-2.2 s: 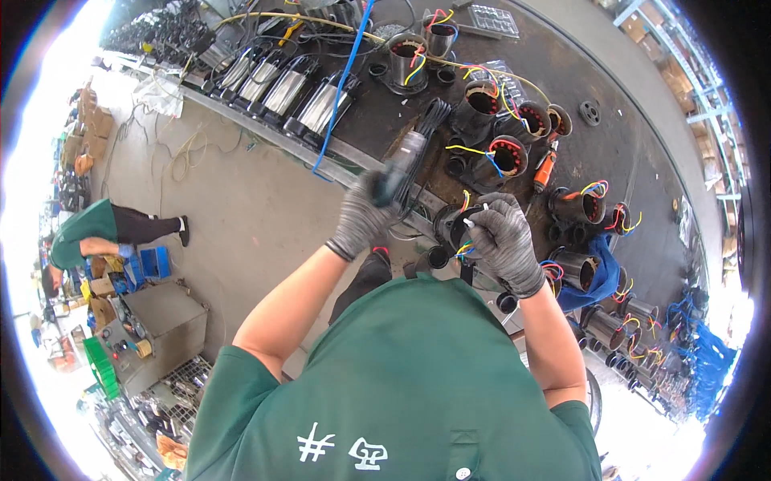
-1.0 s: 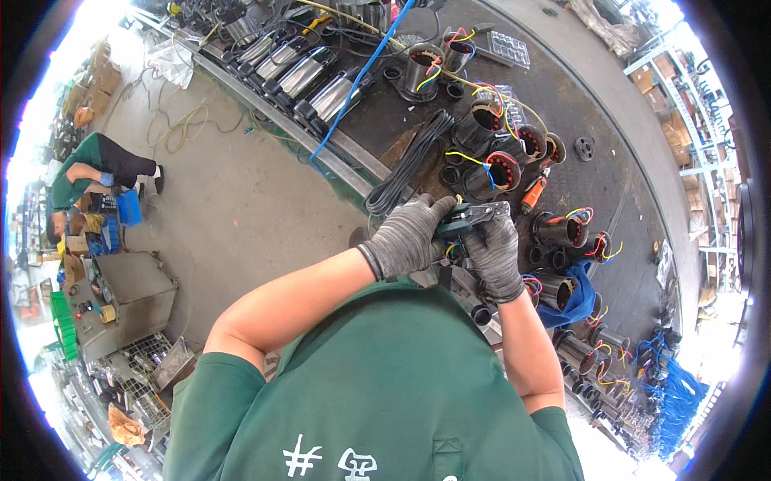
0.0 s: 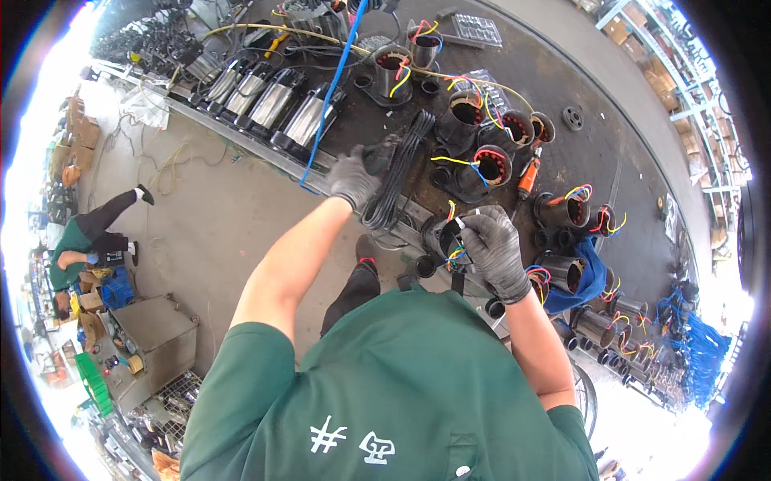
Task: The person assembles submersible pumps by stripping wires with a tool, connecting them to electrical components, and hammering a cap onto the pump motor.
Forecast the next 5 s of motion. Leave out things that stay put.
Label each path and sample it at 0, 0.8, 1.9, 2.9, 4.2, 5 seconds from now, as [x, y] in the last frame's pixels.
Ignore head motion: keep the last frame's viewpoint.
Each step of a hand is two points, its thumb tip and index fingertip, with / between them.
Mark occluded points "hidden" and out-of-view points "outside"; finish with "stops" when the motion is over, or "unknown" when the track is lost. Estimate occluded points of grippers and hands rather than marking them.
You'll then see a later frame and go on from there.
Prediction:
green-handled crimping pliers: [381, 154] [360, 160] stops
pump motor's bunch of colored wires: [455, 236] [457, 245] [441, 234] [439, 231] [459, 234] [461, 225]
left hand: [375, 182]/[357, 148] [456, 238]/[447, 226] [442, 254]/[439, 248] [433, 239]/[427, 227] [436, 262]/[435, 254] [455, 207]/[462, 201]
right hand: [464, 234]/[465, 223] [461, 236]/[462, 229] [454, 256]/[452, 244] [451, 248]/[451, 237] [467, 255]/[460, 241] [487, 265]/[492, 257]

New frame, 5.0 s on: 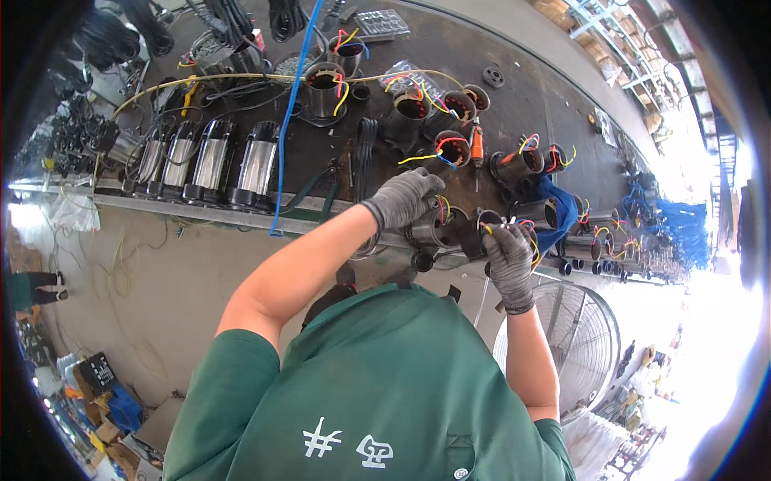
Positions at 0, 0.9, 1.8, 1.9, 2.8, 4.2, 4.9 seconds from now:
pump motor's bunch of colored wires: [443, 213] [439, 223] [442, 226] [438, 224] [436, 221] [435, 221] [427, 215]
left hand: [432, 199]/[436, 191] [417, 236]/[419, 234] [433, 226]/[433, 215] [431, 225]/[430, 215] [431, 232]/[431, 228] [432, 224]/[427, 232] [431, 247]/[425, 230]
right hand: [485, 239]/[486, 231] [462, 232]/[460, 223] [447, 230]/[444, 218] [441, 232]/[440, 219] [441, 237]/[442, 223] [442, 238]/[442, 227] [429, 238]/[428, 226]

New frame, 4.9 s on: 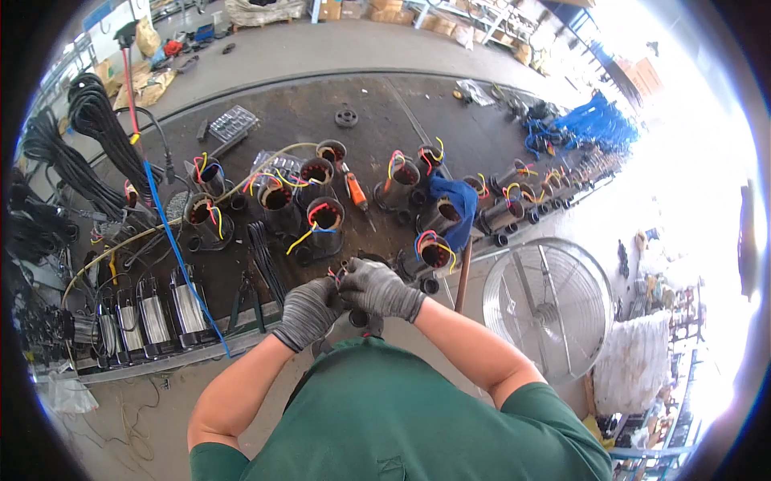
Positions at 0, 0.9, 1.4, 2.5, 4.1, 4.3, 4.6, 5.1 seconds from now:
pump motor's bunch of colored wires: [337, 278] [334, 274] [344, 276] [372, 274] [407, 271] [390, 264] [387, 271] [350, 275]
left hand: [350, 304]/[340, 292] [338, 296]/[332, 293] [344, 301]/[340, 284] [89, 277]/[91, 280] [99, 260]/[97, 260] [103, 271]/[100, 270] [98, 293]/[99, 285] [226, 297]/[230, 288]
right hand: [346, 297]/[341, 287] [341, 296]/[340, 286] [354, 296]/[351, 288] [383, 285]/[384, 280] [413, 271]/[414, 272] [409, 273]/[411, 273] [399, 274]/[399, 272] [366, 286]/[370, 279]

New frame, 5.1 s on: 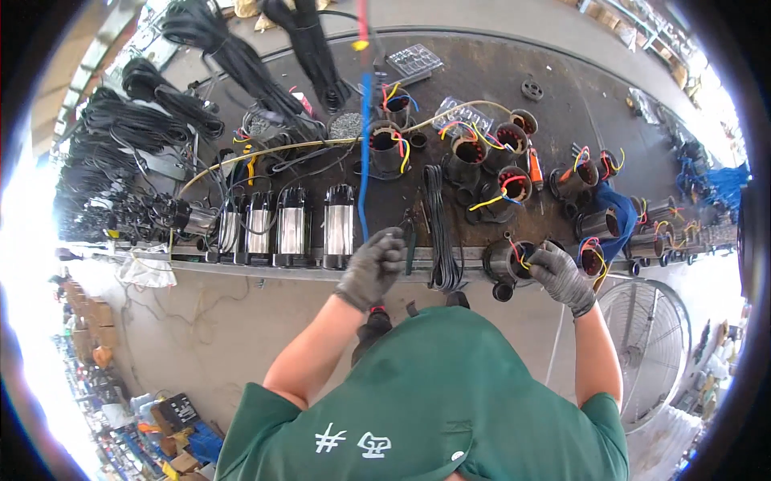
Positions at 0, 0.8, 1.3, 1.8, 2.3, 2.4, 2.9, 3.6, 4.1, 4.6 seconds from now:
green-handled crimping pliers: [408, 234] [408, 234] [408, 234] [408, 234] [408, 234] [408, 234] [408, 234] [408, 234] [395, 240] [523, 258]
small white wire connector: hidden hidden [483, 264] [497, 264] [501, 263] [504, 264] [508, 263] [513, 262] [516, 261] hidden
left hand: [388, 236]/[394, 229] [380, 207]/[380, 205] [484, 263]/[481, 257] [498, 263]/[497, 259] [502, 262]/[504, 257] [503, 264]/[505, 257] [504, 264]/[505, 255] [508, 265]/[501, 259] [394, 267]/[373, 245] [503, 285]/[494, 241]
right hand: [531, 271]/[535, 266] [523, 276]/[523, 266] [518, 275]/[518, 263] [517, 273]/[517, 263] [517, 272]/[517, 262] [517, 272]/[518, 262] [517, 271]/[520, 262] [521, 267]/[520, 257] stops

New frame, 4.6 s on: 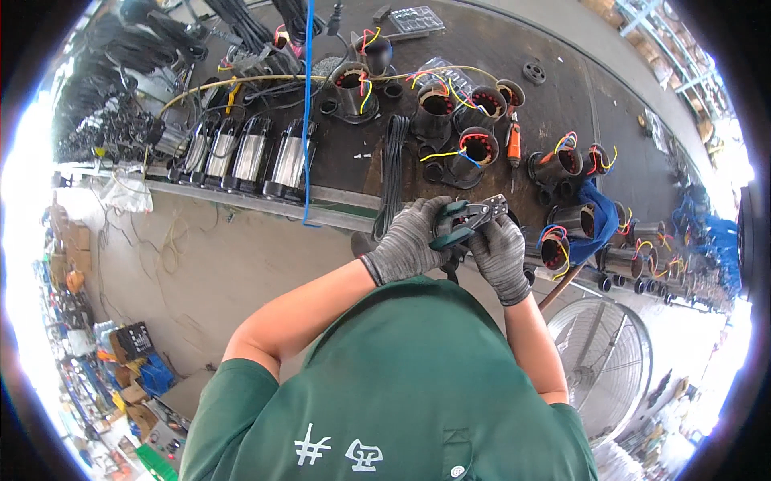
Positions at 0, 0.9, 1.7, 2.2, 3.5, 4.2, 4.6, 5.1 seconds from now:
green-handled crimping pliers: [469, 221] [472, 219] [381, 188] [364, 193] [357, 194] stops
pump motor's bunch of colored wires: [459, 215] [460, 209] [462, 223] [465, 221] [470, 226] [465, 226] stops
left hand: [444, 249]/[443, 199] [451, 236]/[453, 209] [389, 219]/[374, 177] [385, 206]/[378, 177] [464, 225]/[461, 220] [454, 246]/[460, 231] [453, 239]/[456, 233] [454, 223]/[453, 221]
right hand: [471, 233]/[472, 218] [467, 231]/[471, 215] [469, 233]/[474, 198] [486, 238]/[498, 184] [482, 233]/[477, 227] [477, 222]/[480, 213] [466, 240]/[469, 213] [464, 247]/[464, 233]

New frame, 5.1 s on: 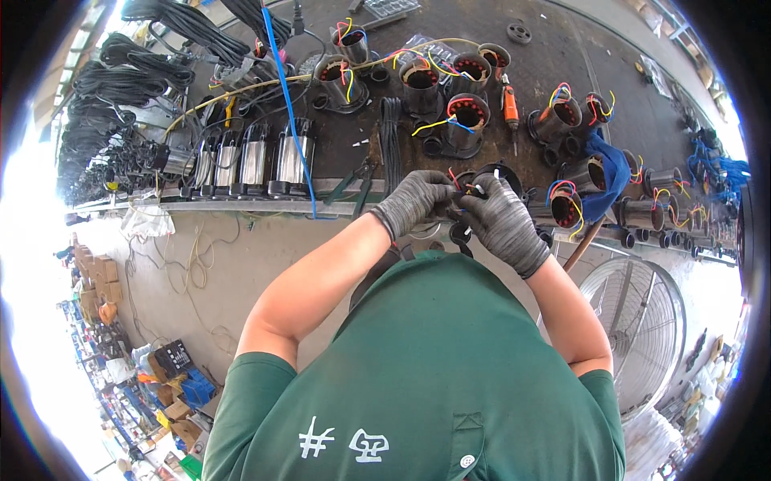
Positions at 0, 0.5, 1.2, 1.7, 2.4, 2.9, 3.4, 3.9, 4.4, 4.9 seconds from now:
pump motor's bunch of colored wires: [464, 189] [455, 189] [456, 188] [456, 187] [448, 183] [437, 176] [440, 175] [438, 176] [450, 187] [455, 189]
left hand: [456, 192]/[455, 191] [445, 206]/[447, 204] [450, 213]/[455, 206] [449, 211]/[447, 200] [445, 210]/[453, 208] [427, 195]/[430, 197] [433, 204]/[429, 195] [431, 200]/[433, 195] [443, 204]/[451, 205] [447, 216]/[445, 205]
right hand: [468, 215]/[466, 200] [464, 214]/[460, 196] [463, 210]/[455, 195] [459, 210]/[458, 200] [459, 210]/[452, 194] [450, 204]/[448, 196] [445, 203]/[442, 192] [446, 206]/[442, 193] [461, 210]/[457, 202] [463, 216]/[461, 202]

